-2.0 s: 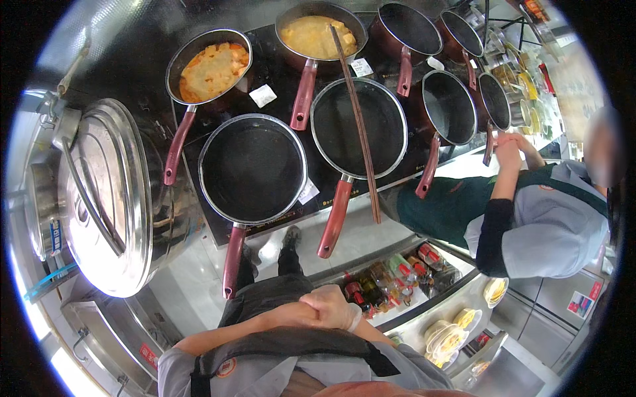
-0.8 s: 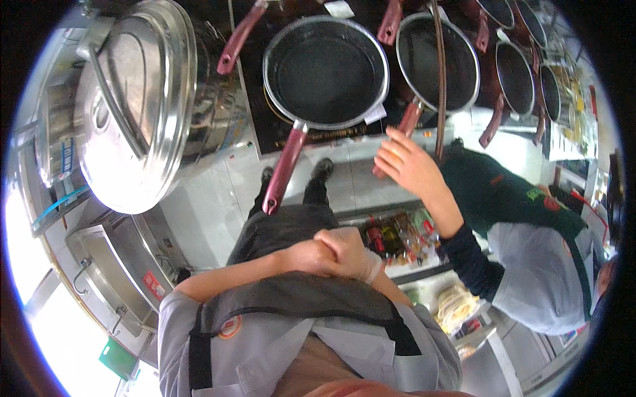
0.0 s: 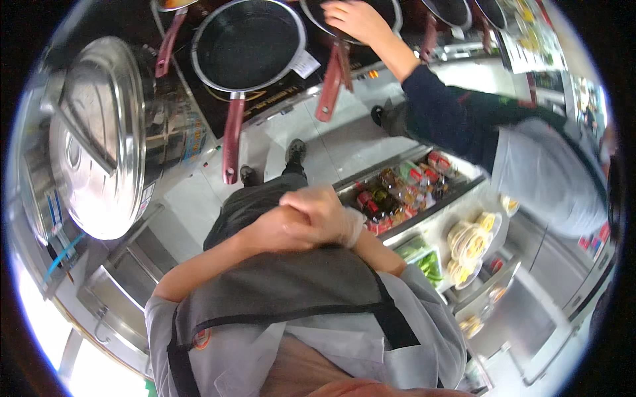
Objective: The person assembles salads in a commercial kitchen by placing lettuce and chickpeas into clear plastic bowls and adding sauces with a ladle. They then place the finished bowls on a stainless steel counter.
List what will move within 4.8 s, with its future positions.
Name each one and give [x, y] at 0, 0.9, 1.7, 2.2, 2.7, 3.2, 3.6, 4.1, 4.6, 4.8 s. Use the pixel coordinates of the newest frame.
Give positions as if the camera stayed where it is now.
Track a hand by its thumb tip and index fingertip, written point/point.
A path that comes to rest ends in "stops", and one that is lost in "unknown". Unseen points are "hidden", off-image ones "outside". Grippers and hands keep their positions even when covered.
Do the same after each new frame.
left hand: [309, 243]/[311, 241] [337, 207]/[337, 202] [209, 263]/[205, 274] [213, 295]/[211, 303] [224, 298]/[223, 304] [187, 257]/[185, 258] [166, 249]/[164, 250] [193, 232]/[185, 228] [320, 372]/[314, 369] [343, 374]/[337, 373]
right hand: [282, 230]/[289, 210] [325, 175]/[329, 178] [358, 95]/[365, 92] [406, 12]/outside [399, 25]/outside [231, 249]/[239, 229] [214, 304]/[216, 301] [240, 340]/[242, 342] [331, 380]/[327, 375] [357, 375]/[354, 373]

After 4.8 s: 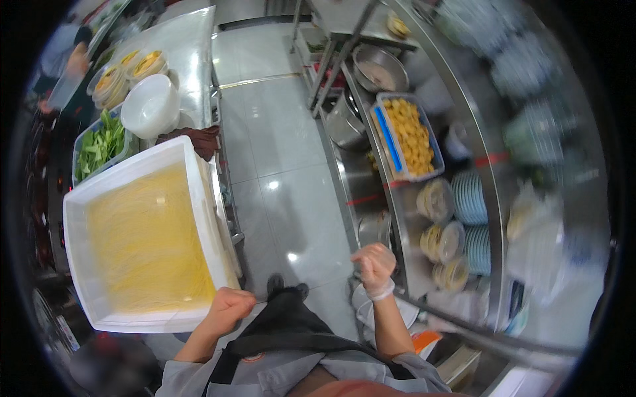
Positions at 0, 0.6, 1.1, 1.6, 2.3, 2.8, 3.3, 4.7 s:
metal sauce spoon: hidden hidden hidden hidden [81, 22] [72, 40] [78, 34] [82, 32]
left hand: [253, 303]/[239, 315] [233, 47]/[233, 59] outside/[189, 4] outside [106, 12]/[103, 15] [97, 23]/[97, 24] stops
right hand: [364, 255]/[359, 260] [334, 4]/[332, 13] outside outside outside [77, 41]/[76, 43] [79, 36]/[78, 38] [81, 32]/[81, 35]

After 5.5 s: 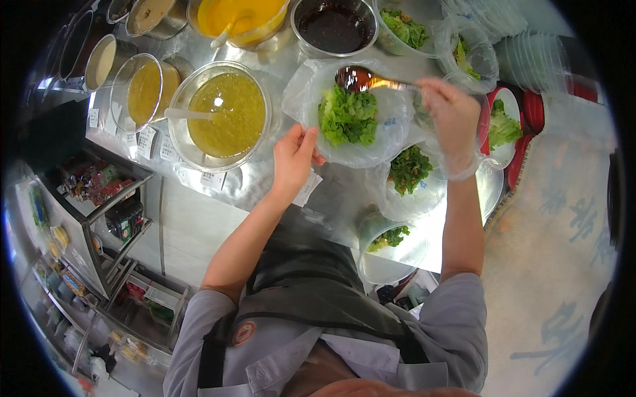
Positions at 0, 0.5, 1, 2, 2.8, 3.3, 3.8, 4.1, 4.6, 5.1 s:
metal sauce spoon: [376, 81] [369, 107] [376, 74] [344, 8] stops
left hand: [314, 129]/[311, 146] [314, 128]/[312, 144] [312, 135]/[310, 150] [257, 229]/[255, 227] [244, 275]/[245, 274] [204, 297]/[206, 296] [166, 298]/[170, 300] [147, 300]/[151, 303] [146, 276]/[145, 274] [200, 274]/[198, 263]
right hand: [425, 91]/[418, 82] [409, 145]/[398, 125] [424, 89]/[416, 83] [299, 279]/[292, 268] [247, 327]/[240, 321] [151, 336]/[150, 331] [115, 331]/[115, 328] [111, 331]/[111, 328] [137, 341]/[137, 336] [227, 351]/[228, 347]

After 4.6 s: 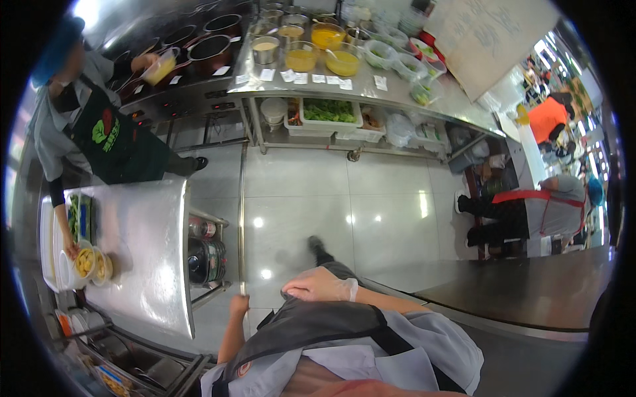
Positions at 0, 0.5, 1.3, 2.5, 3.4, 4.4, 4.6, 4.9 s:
clear plastic bowl of lettuce and chickpeas: [433, 67] [433, 67] [433, 67] [433, 67] [433, 67] [398, 36] [391, 33] [381, 34]
left hand: [251, 300]/[248, 301] [350, 174]/[344, 169] [387, 66]/[388, 59] [387, 63]/[388, 57] [401, 55]/[400, 49] [392, 28]/[383, 33] [384, 27]/[377, 33] [377, 27]/[367, 37]
right hand: [290, 292]/[286, 288] [419, 163]/[417, 163] [417, 76]/[417, 76] [445, 65]/[446, 64] [442, 70]/[440, 71] [409, 29]/[406, 30] [396, 21]/[394, 25] [363, 19]/[369, 16]

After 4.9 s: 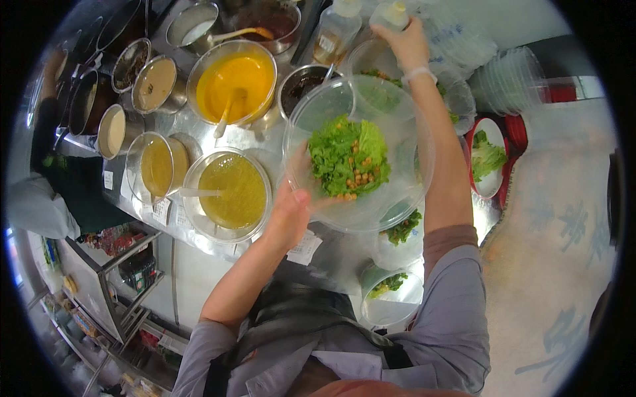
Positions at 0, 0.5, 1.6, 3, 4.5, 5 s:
metal sauce spoon: [327, 76] [327, 76] [327, 76] [327, 76] [314, 97] [322, 105]
clear plastic bowl of lettuce and chickpeas: [359, 155] [353, 153] [350, 140] [330, 133] [215, 165] [228, 174]
labeled squeeze bottle of amber oil: [335, 33] [335, 33] [465, 106] [428, 78] [332, 21] [332, 21]
left hand: [306, 191]/[314, 140] [303, 187]/[313, 137] [309, 183]/[288, 135] [300, 181]/[276, 135] [178, 230]/[180, 179] [188, 241]/[189, 186]
right hand: [377, 29]/[407, 19] [376, 25]/[407, 12] [481, 125]/[466, 47] [454, 102]/[433, 50] [323, 99]/[324, 93] [333, 110]/[331, 107]

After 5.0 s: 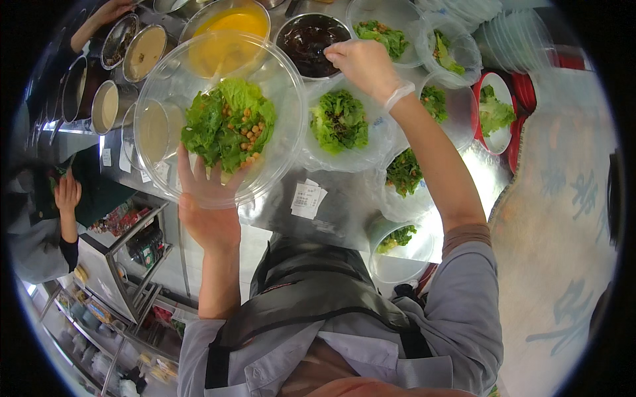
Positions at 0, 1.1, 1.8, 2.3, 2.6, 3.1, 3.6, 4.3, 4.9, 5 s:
metal sauce spoon: [320, 52] [335, 46] [328, 60] [349, 20] [290, 33] [305, 43] [336, 59] [360, 63] stops
clear plastic bowl of lettuce and chickpeas: [221, 119] [212, 103] [207, 96] [223, 66] [258, 64] [262, 60] [202, 84] [481, 203] [467, 154] [469, 156]
left hand: [180, 193]/[184, 141] [177, 171]/[177, 129] [177, 160]/[173, 124] [200, 122]/[184, 105] [230, 108]/[207, 90] [226, 105]/[222, 81] [166, 143]/[164, 109] [455, 265]/[438, 211] [385, 287]/[385, 279] [376, 278]/[377, 268]
right hand: [332, 56]/[329, 54] [343, 53]/[343, 50] [355, 46]/[350, 49] [398, 11]/[389, 10] [362, 33]/[352, 20] [378, 52]/[368, 41] [355, 54]/[357, 55] [506, 227]/[503, 209] [491, 160]/[485, 154] [493, 160]/[490, 156]

